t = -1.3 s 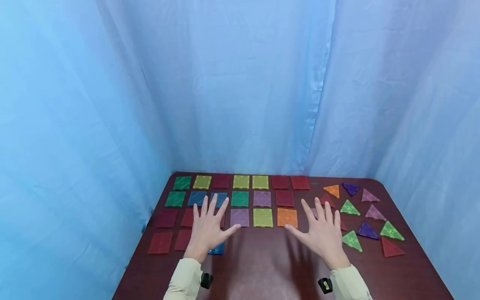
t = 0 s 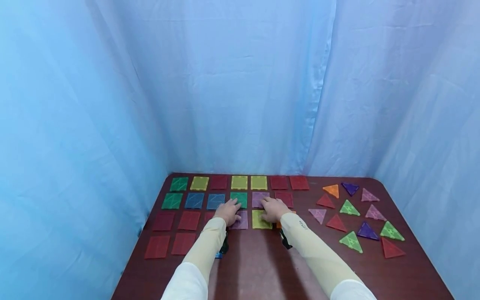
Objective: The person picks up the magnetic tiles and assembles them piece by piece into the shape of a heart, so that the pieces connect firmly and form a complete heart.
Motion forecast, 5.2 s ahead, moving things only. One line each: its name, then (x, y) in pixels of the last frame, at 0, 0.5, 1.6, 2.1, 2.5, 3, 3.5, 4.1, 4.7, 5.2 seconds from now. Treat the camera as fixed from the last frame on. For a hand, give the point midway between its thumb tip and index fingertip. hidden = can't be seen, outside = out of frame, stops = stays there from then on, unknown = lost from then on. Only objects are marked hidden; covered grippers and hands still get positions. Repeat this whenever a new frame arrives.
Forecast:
blue square magnetic tile: (216, 201) (216, 201) (216, 201) (216, 201) (218, 201) (219, 199) (221, 194) (227, 194) (231, 197) (231, 196)
left hand: (245, 210) (246, 212) (252, 218) (235, 206) (224, 203) (225, 202) (227, 202) (233, 199) (239, 201) (238, 198)

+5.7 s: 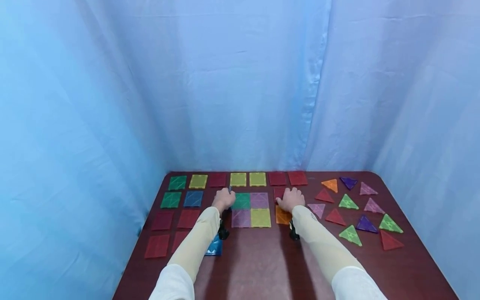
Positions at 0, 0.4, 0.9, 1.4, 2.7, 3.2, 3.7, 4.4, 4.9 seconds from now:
red square magnetic tile: (280, 194) (279, 193) (277, 192) (272, 190) stops
red square magnetic tile: hidden hidden hidden hidden (216, 218) (215, 217) (210, 194) (245, 173) (244, 184)
left hand: (236, 194) (236, 194) (234, 190) (235, 189) (220, 216) (220, 217) (213, 190) (246, 172) (246, 182)
right hand: (285, 196) (281, 197) (280, 198) (273, 188) (271, 191) (271, 195) stops

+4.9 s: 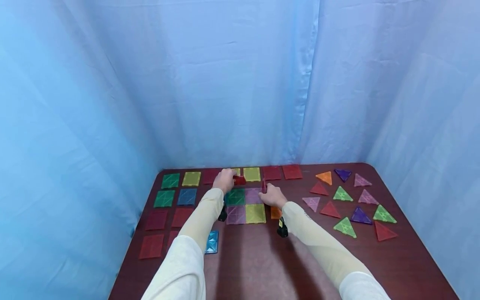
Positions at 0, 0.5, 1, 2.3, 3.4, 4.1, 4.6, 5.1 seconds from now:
orange square magnetic tile: (276, 212) (276, 212) (276, 212) (278, 210) (250, 170) (251, 180) (251, 184) (254, 184)
left hand: (240, 178) (239, 181) (234, 178) (229, 187) stops
right hand: (266, 191) (265, 192) (265, 193) (282, 207) (257, 166) (256, 175) (258, 180) (261, 180)

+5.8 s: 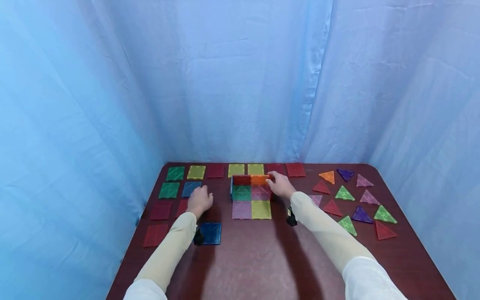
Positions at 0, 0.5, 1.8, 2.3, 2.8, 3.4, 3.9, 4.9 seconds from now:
green square magnetic tile: (241, 193) (241, 193) (241, 193) (241, 193) (241, 193) (241, 193) (242, 193) (253, 195)
light purple square magnetic tile: (260, 193) (260, 193) (260, 193) (260, 193) (260, 193) (260, 193) (260, 193) (269, 202)
blue square magnetic tile: (232, 189) (232, 189) (232, 189) (232, 189) (232, 189) (232, 189) (231, 187) (245, 187)
red square magnetic tile: (270, 191) (270, 191) (270, 191) (270, 191) (270, 191) (270, 191) (271, 194) (279, 204)
red square magnetic tile: (241, 180) (241, 180) (241, 180) (241, 180) (241, 180) (241, 180) (242, 180) (257, 182)
orange square magnetic tile: (259, 180) (259, 180) (260, 180) (260, 180) (260, 180) (260, 180) (258, 180) (272, 189)
red square magnetic tile: (183, 208) (193, 205) (226, 209) (229, 208) (230, 207) (231, 206) (231, 206) (236, 202)
left hand: (214, 191) (196, 206) (232, 198) (235, 198) (236, 199) (223, 218) (222, 230) (226, 225)
right hand: (270, 176) (271, 177) (271, 178) (271, 178) (271, 178) (271, 177) (263, 176) (280, 188)

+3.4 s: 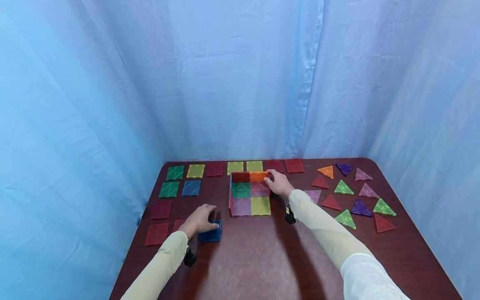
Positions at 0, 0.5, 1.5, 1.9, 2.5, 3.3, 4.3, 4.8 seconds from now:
green square magnetic tile: (241, 191) (241, 190) (252, 192) (253, 192) stops
light purple square magnetic tile: (259, 190) (259, 190) (268, 199) stops
yellow square magnetic tile: (261, 206) (261, 206) (262, 216) stops
blue square magnetic tile: (231, 185) (230, 185) (243, 184) (243, 183) (243, 183) (243, 183) (248, 180) (248, 179)
red square magnetic tile: (269, 189) (269, 190) (278, 200) (278, 200) (277, 200) (278, 199) (276, 204) (277, 203)
red square magnetic tile: (241, 178) (241, 177) (255, 179) (255, 179) (255, 179) (255, 179) (260, 178) (260, 178)
orange square magnetic tile: (259, 177) (256, 177) (271, 185) stops
red square magnetic tile: (230, 203) (230, 203) (235, 199) (235, 197) (235, 197) (235, 197) (234, 190) (235, 190)
blue square magnetic tile: (211, 232) (214, 230) (219, 232) (233, 226) (242, 218) (239, 212) (235, 205) (235, 203)
left hand: (223, 215) (222, 227) (225, 222) (238, 221) (246, 214) (232, 203) (233, 196) (197, 217)
right hand: (269, 174) (261, 173) (279, 185) (278, 185) (278, 185) (278, 185) (281, 190) (281, 190)

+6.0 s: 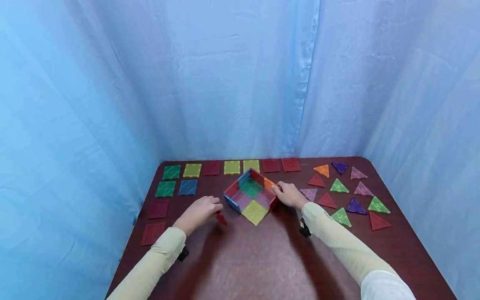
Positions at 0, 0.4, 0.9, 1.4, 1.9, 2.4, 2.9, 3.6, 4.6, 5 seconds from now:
red square magnetic tile: (221, 217) (244, 219) (249, 219) (251, 221) (248, 217) (246, 216) (239, 213) stops
red square magnetic tile: (152, 233) (152, 233) (152, 233) (152, 233) (152, 233) (152, 233) (152, 233) (157, 233) (220, 198) (253, 202)
left hand: (223, 214) (243, 212) (250, 215) (254, 216) (233, 193) (234, 192) (230, 188) (158, 234) (221, 199) (253, 200)

